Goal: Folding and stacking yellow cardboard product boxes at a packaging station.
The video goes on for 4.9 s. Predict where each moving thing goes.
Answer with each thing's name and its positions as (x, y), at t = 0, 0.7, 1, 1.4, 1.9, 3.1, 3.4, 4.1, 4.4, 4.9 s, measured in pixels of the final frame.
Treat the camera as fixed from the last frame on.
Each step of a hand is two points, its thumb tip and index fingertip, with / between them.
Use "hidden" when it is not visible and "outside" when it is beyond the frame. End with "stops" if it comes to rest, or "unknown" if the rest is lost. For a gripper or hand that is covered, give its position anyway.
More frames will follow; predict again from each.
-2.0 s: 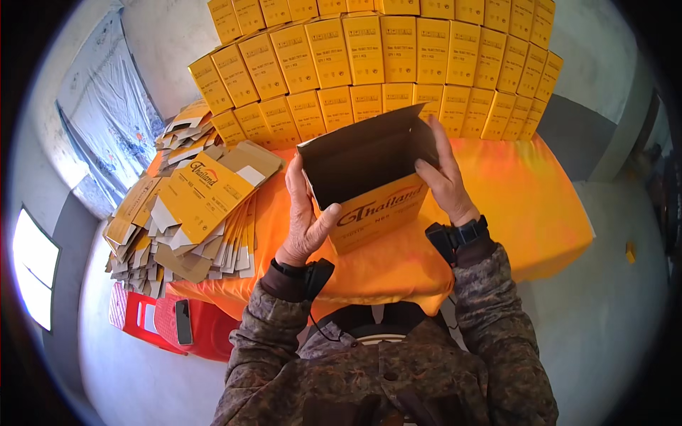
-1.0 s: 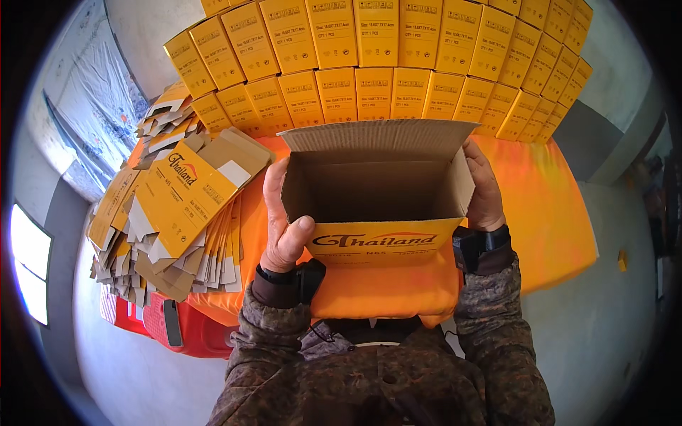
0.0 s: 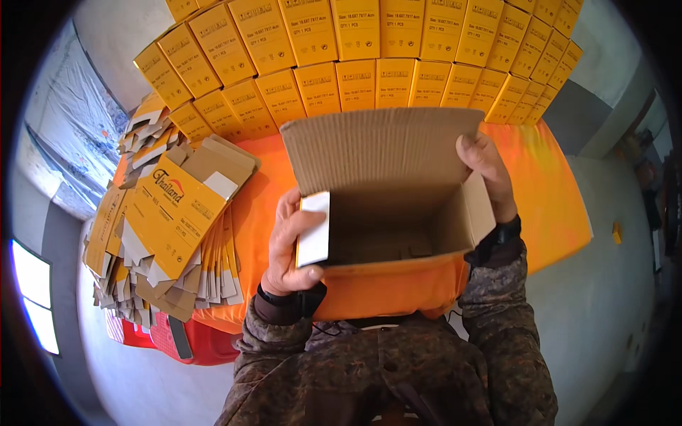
yellow cardboard battery box: (389, 213) (389, 222) (388, 231) (389, 236) (384, 237) (384, 239) (386, 248) (381, 231) (392, 220) (383, 188)
left hand: (330, 283)/(322, 214) (326, 268)/(319, 199) (336, 272)/(324, 196) (333, 268)/(324, 194) (313, 256)/(302, 191) (324, 253)/(314, 223) (322, 266)/(319, 243) (340, 270)/(320, 209) (341, 247)/(329, 186) (342, 227)/(329, 176)
right hand: (461, 147)/(437, 135) (469, 186)/(451, 149) (456, 198)/(441, 153) (492, 210)/(470, 194) (481, 226)/(462, 206) (459, 234)/(444, 226) (463, 253)/(446, 243) (443, 250)/(444, 177) (439, 242)/(450, 168) (447, 219)/(450, 159)

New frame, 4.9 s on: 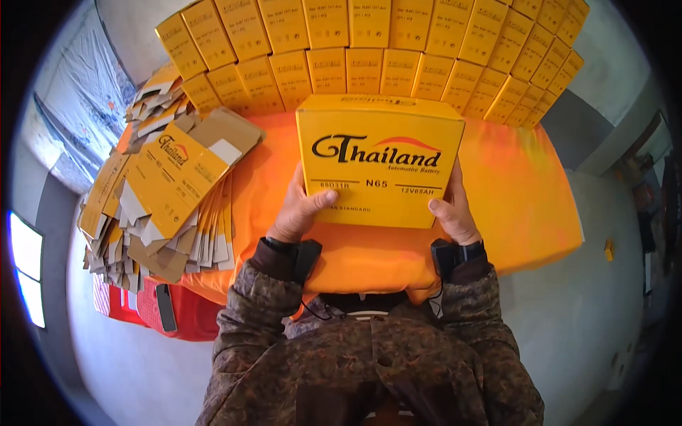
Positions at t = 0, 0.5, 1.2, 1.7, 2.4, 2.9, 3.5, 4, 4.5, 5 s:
yellow cardboard battery box: (379, 162) (381, 161) (376, 170) (367, 163) (371, 163) (364, 138) (396, 137) (334, 149) (375, 170) (375, 170)
left hand: (338, 194)/(329, 150) (326, 175)/(338, 166) (319, 165)/(346, 177) (306, 159)/(338, 168) (316, 166)/(341, 177) (335, 185)/(325, 156) (330, 180)/(328, 153) (310, 169)/(309, 145) (322, 190)/(320, 146) (330, 209)/(318, 159)
right hand: (438, 195)/(445, 143) (448, 171)/(427, 162) (450, 168)/(422, 165) (424, 188)/(430, 150) (428, 181)/(427, 165) (434, 174)/(432, 159) (431, 189)/(447, 149) (351, 214)/(328, 196) (429, 175)/(426, 147) (424, 197)/(420, 157)

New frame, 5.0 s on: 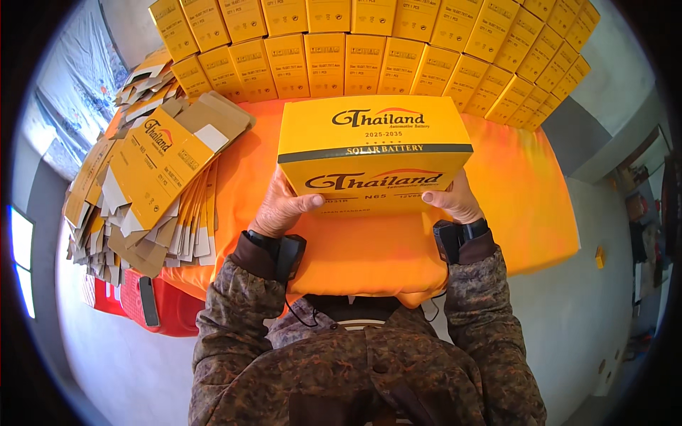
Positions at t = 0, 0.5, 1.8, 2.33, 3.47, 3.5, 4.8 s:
yellow cardboard battery box: (375, 158) (382, 167) (352, 129) (365, 129) outside outside outside
left hand: (324, 199)/(314, 144) (331, 210)/(312, 144) (286, 151)/(326, 155) (304, 164)/(330, 168) outside outside outside
right hand: (426, 189)/(423, 146) (445, 200)/(463, 141) (428, 168)/(433, 129) (402, 178)/(426, 134) (422, 157)/(411, 148) (419, 157)/(408, 151) (394, 188)/(385, 190)

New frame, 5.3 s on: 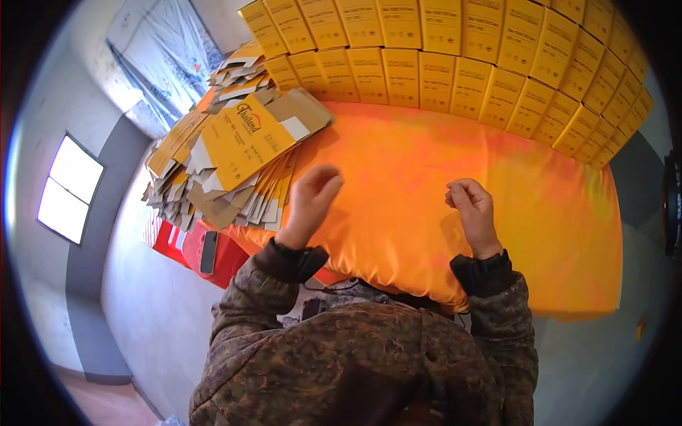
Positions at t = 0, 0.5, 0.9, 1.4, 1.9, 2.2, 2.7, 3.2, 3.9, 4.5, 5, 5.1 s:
yellow cardboard battery box: (247, 141) (247, 141) (255, 138) (257, 135) (259, 126) (292, 123) (386, 144) (402, 124) (425, 162) (423, 181) (418, 183) (416, 182)
left hand: (339, 180)/(339, 174) (218, 153)/(203, 150) (205, 154)/(197, 161) (218, 150)/(215, 156) (195, 139)/(198, 136) (208, 148)/(214, 145) (272, 146)/(280, 125) (320, 169)/(287, 122) (377, 248)/(381, 212) (374, 237)/(371, 195) (380, 240)/(380, 193) (380, 237)/(376, 187)
right hand: (456, 186)/(449, 189) (464, 185)/(459, 188) (465, 186)/(460, 189) (467, 188)/(462, 191) (465, 189)/(460, 193) (449, 194)/(455, 176) (473, 189)/(478, 162) (463, 192)/(456, 188) (459, 232)/(478, 187) (450, 261)/(509, 203) (423, 230)/(458, 174) (423, 230)/(449, 172)

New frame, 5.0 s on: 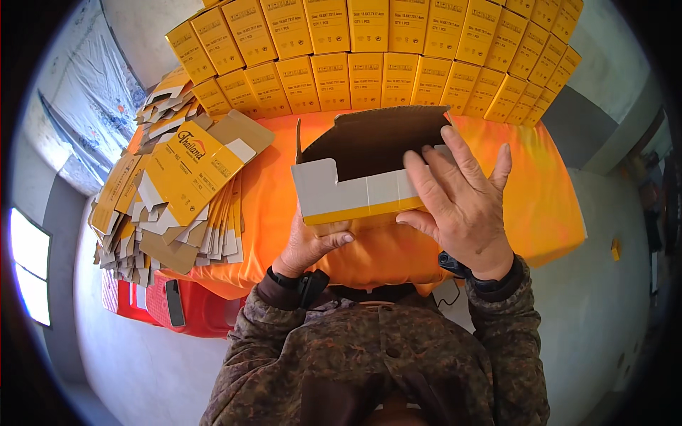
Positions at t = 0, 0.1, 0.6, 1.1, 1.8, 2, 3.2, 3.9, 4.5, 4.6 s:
yellow cardboard battery box: (373, 176) (370, 175) (375, 174) (377, 174) (370, 169) (374, 171) (371, 177) (375, 174) (355, 161) (353, 158)
left hand: (351, 239)/(336, 195) (350, 236)/(331, 190) (346, 234)/(317, 180) (339, 245)/(289, 125) (368, 222)/(360, 191) (336, 219)/(314, 191) (362, 195)/(331, 120) (358, 198)/(328, 137) (314, 205)/(290, 161) (309, 206)/(285, 161)
right hand: (398, 216)/(419, 157) (397, 216)/(411, 157) (368, 218)/(352, 174) (367, 218)/(351, 179) (370, 221)/(389, 205) (373, 220)/(391, 204) (454, 138)/(442, 117) (418, 181)/(428, 151) (412, 163)/(415, 142) (412, 165)/(414, 142)

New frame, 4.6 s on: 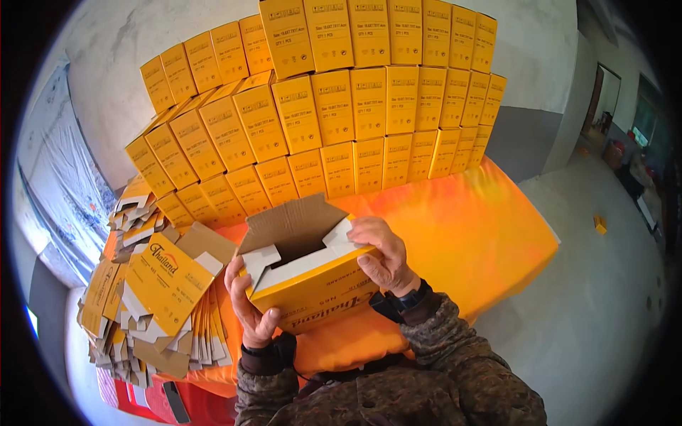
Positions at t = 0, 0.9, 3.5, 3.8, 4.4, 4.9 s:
right hand: (359, 261)/(358, 239) (361, 269)/(362, 252) stops

